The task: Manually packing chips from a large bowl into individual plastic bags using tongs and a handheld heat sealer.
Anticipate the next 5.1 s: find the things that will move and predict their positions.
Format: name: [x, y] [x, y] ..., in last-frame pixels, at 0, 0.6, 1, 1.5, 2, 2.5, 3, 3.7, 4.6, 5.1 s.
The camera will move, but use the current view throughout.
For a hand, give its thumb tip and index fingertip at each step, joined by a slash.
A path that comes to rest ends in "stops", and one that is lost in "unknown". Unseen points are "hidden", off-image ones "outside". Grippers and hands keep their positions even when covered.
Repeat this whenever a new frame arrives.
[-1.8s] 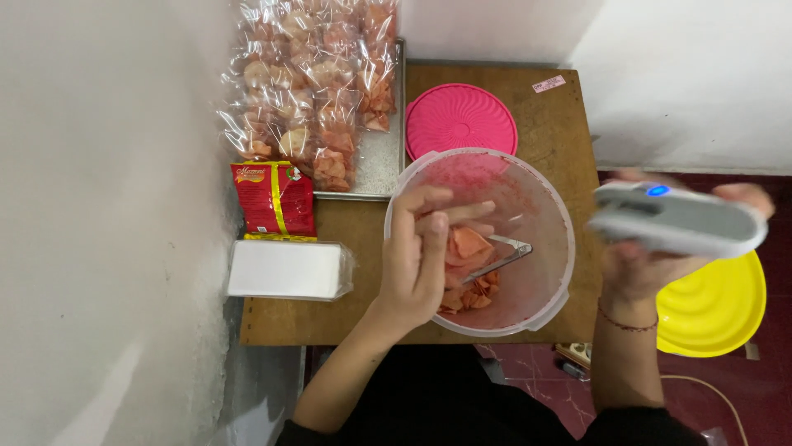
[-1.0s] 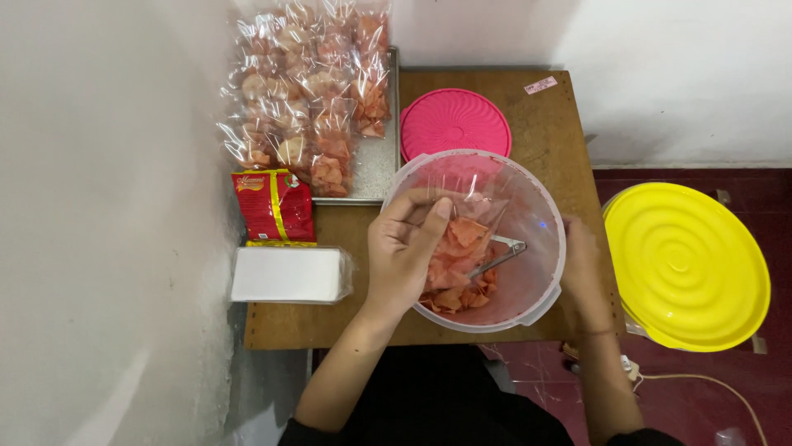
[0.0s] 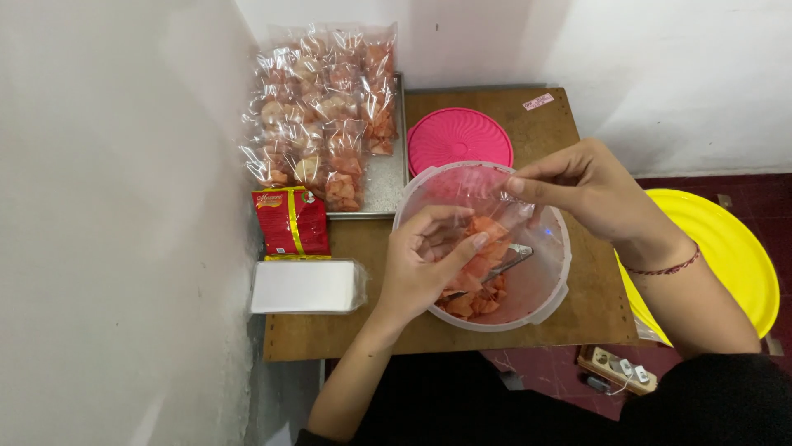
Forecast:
clear bag filled with orange chips: [485, 235] [479, 226] [478, 227] [500, 98] [376, 107] [376, 126] [379, 125] [385, 117] [377, 130] [377, 130]
left hand: [485, 240]/[471, 212] [469, 232]/[458, 207] [466, 230]/[455, 208] [477, 235]/[426, 172] [470, 230]/[463, 206] [467, 224]/[467, 211] [375, 111]/[357, 65] [363, 87]/[367, 83] [297, 276]/[296, 261] [299, 273]/[296, 259]
right hand: [507, 190]/[498, 192] [555, 129]/[497, 166] [528, 183]/[496, 167] [530, 79]/[530, 88] [388, 96]/[383, 93] [378, 128]/[379, 120] [383, 128]/[382, 110] [375, 154]/[387, 91] [433, 352]/[424, 335] [353, 283]/[355, 280]

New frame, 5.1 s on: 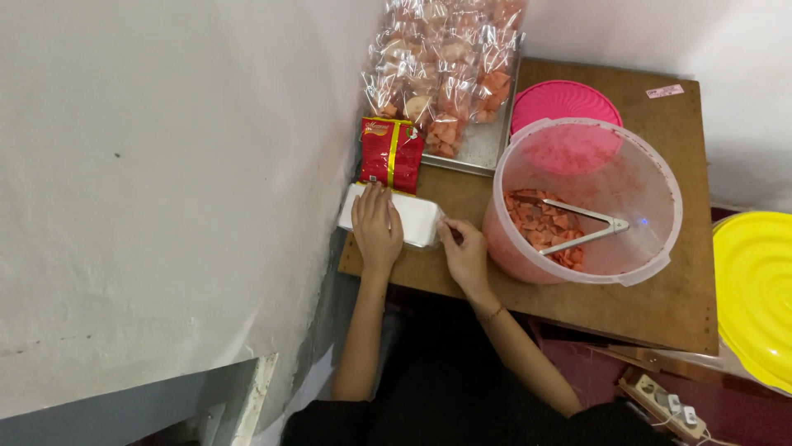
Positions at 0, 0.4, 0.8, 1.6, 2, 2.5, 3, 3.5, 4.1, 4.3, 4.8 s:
clear plastic bag: hidden [427, 230] [454, 244] [441, 269] [300, 311] [386, 257] [435, 263] [457, 339] [501, 311] [479, 313] [481, 290]
metal tongs: [578, 225] [578, 225] [578, 225] [578, 225] [578, 225] [578, 225] [578, 225] [578, 225] [578, 225] [578, 225] [555, 235]
left hand: [390, 204]/[389, 192] [389, 205]/[389, 192] [389, 205]/[390, 193] [401, 257]/[412, 248] [279, 311]/[282, 301] [342, 257]/[341, 251] [383, 255]/[383, 244] [467, 327]/[459, 295] [506, 324]/[516, 324] [502, 324]/[504, 322] [505, 308]/[505, 304]
right hand: [436, 226]/[437, 225] [436, 233]/[438, 232] [481, 256]/[484, 248] [490, 286]/[492, 274] [430, 228]/[436, 205] [431, 225]/[445, 195] [471, 266]/[466, 254] [481, 330]/[480, 323] [538, 326]/[534, 308] [621, 265]/[603, 229] [581, 252]/[567, 227]

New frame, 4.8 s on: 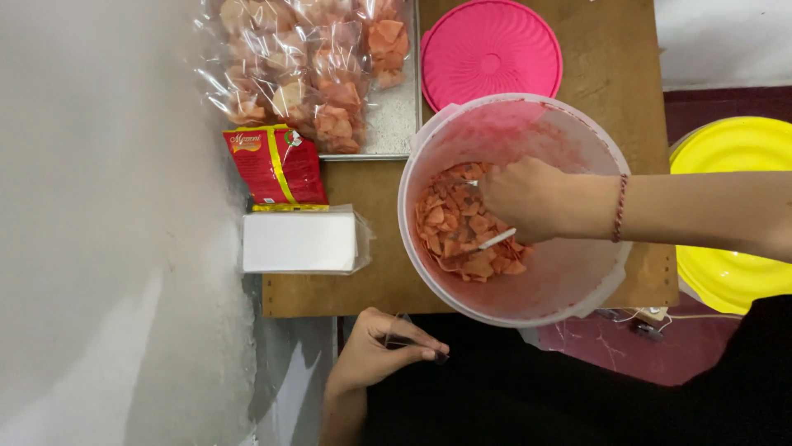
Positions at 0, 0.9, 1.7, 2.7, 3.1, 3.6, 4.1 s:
clear plastic bag: [408, 339] [395, 322] [395, 330] [356, 299] [358, 301] [339, 280] [354, 288]
metal tongs: [493, 214] [454, 216] [462, 209] [559, 177] [531, 194] [478, 212] [516, 196]
left hand: [438, 356]/[438, 350] [423, 335]/[423, 331] [421, 346]/[423, 339] [375, 285]/[384, 276] [377, 287]/[390, 282] [353, 275]/[365, 273] [376, 283]/[384, 273]
right hand: [524, 230]/[505, 202] [497, 208]/[499, 228] [503, 198]/[505, 207] [597, 195]/[558, 157] [586, 201]/[555, 181] [525, 219]/[507, 211] [569, 200]/[542, 191]

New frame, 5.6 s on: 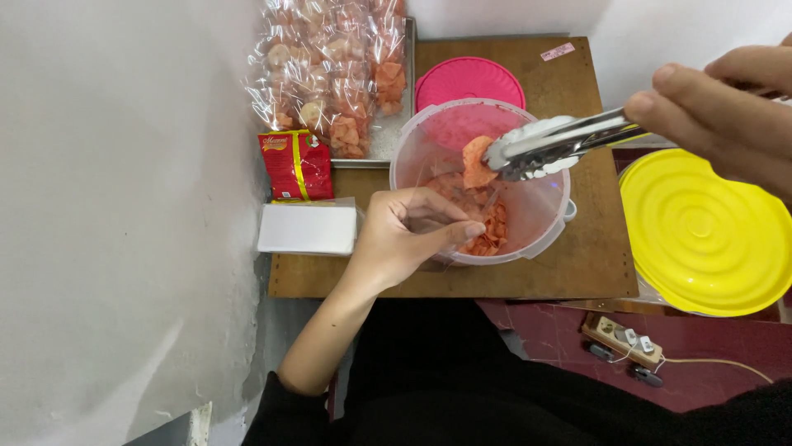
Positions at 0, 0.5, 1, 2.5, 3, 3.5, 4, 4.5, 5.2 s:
clear plastic bag: [448, 221] [440, 229] [441, 229] [449, 199] [444, 194] [449, 208] [377, 152] [443, 152] [433, 148]
metal tongs: [579, 138] [575, 139] [569, 136] [583, 124] [565, 133] [528, 152] [571, 109] [497, 219] [482, 219]
orange chip: [478, 162] [471, 165] [469, 164] [490, 148] [474, 160] [454, 208] [369, 148] [400, 151] [433, 154]
left hand: [479, 232]/[470, 224] [479, 241]/[469, 238] [479, 239]/[469, 239] [460, 206]/[464, 200] [457, 203]/[456, 199] [458, 214]/[469, 194] [365, 158]/[379, 135] [464, 152]/[471, 147] [409, 128]/[424, 124]
right hand: [740, 80]/[671, 81] [787, 58]/[629, 98] [764, 51]/[617, 92] [744, 70]/[698, 58] [719, 80]/[641, 77] [593, 124]/[538, 120] [614, 130]/[604, 72] [530, 206]/[513, 203] [508, 207]/[498, 211]

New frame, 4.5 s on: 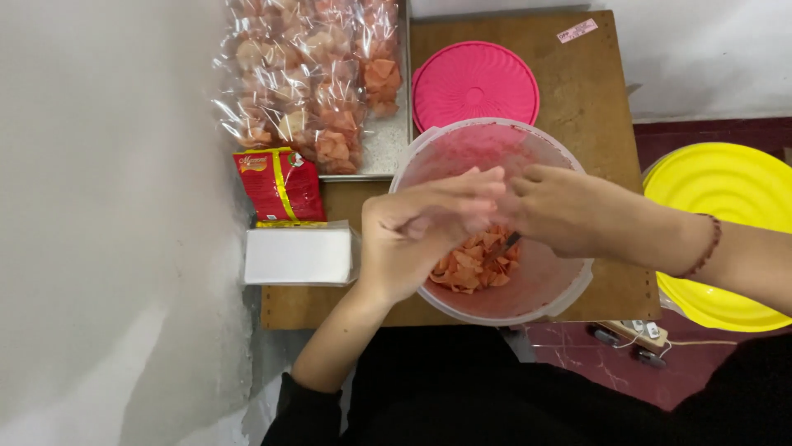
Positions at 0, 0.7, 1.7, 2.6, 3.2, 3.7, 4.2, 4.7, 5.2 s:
clear plastic bag: [452, 217] [438, 199] [469, 215] [491, 235] [493, 233] [483, 234] [475, 232] [474, 230] [468, 204]
metal tongs: [509, 240] [492, 240] [640, 161] [651, 109] [644, 121] [623, 126] [610, 135] [541, 159] [616, 229]
orange chip: [397, 215] [438, 207] [456, 235] [473, 274] hidden hidden hidden hidden hidden
orange chip: hidden hidden [523, 195] [525, 157] [501, 207] [504, 213] [493, 214] hidden hidden
left hand: [479, 219]/[487, 212] [408, 177]/[426, 166] [466, 192]/[460, 169] [505, 254]/[499, 218] [508, 260]/[502, 222] [511, 246]/[512, 212] [506, 238]/[511, 198] [507, 234]/[514, 199] [469, 204]/[481, 180]
right hand: [546, 227]/[526, 222] [521, 227]/[510, 230] [715, 168]/[660, 127] [719, 105]/[683, 51] [714, 117]/[668, 61] [695, 134]/[656, 50] [654, 177]/[614, 66] [592, 174]/[548, 117] [669, 255]/[630, 193]

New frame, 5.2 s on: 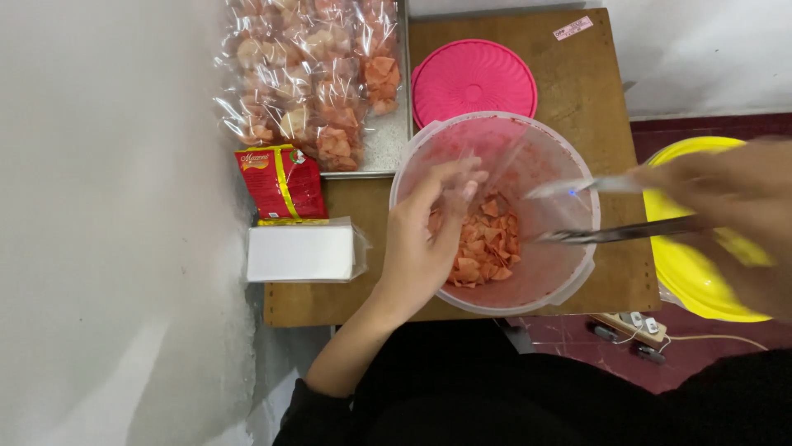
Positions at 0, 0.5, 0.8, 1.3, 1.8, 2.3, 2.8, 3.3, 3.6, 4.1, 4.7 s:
metal tongs: [613, 211] [512, 232] [506, 230] [493, 228] [505, 223] [613, 154] [641, 90] [602, 130] [658, 132] [524, 232] [521, 224]
orange chip: hidden hidden hidden hidden [496, 271] [523, 198] [515, 117] hidden hidden hidden hidden
left hand: [469, 188]/[480, 165] [454, 186]/[463, 158] [471, 202]/[461, 155] [474, 201]/[459, 155] [478, 200]/[459, 153] [476, 197]/[460, 154] [484, 198]/[477, 160] [484, 203]/[483, 166] [476, 193]/[467, 159] [474, 191]/[460, 153] [476, 196]/[465, 159]
right hand: [665, 234]/[625, 175] [536, 222]/[532, 231] [525, 213]/[525, 220] [523, 218]/[519, 225] [549, 200]/[534, 205] [689, 166]/[655, 132] [728, 80]/[707, 56] [668, 108]/[637, 89] [704, 167]/[716, 85] [551, 219]/[542, 216] [541, 196]/[530, 205]

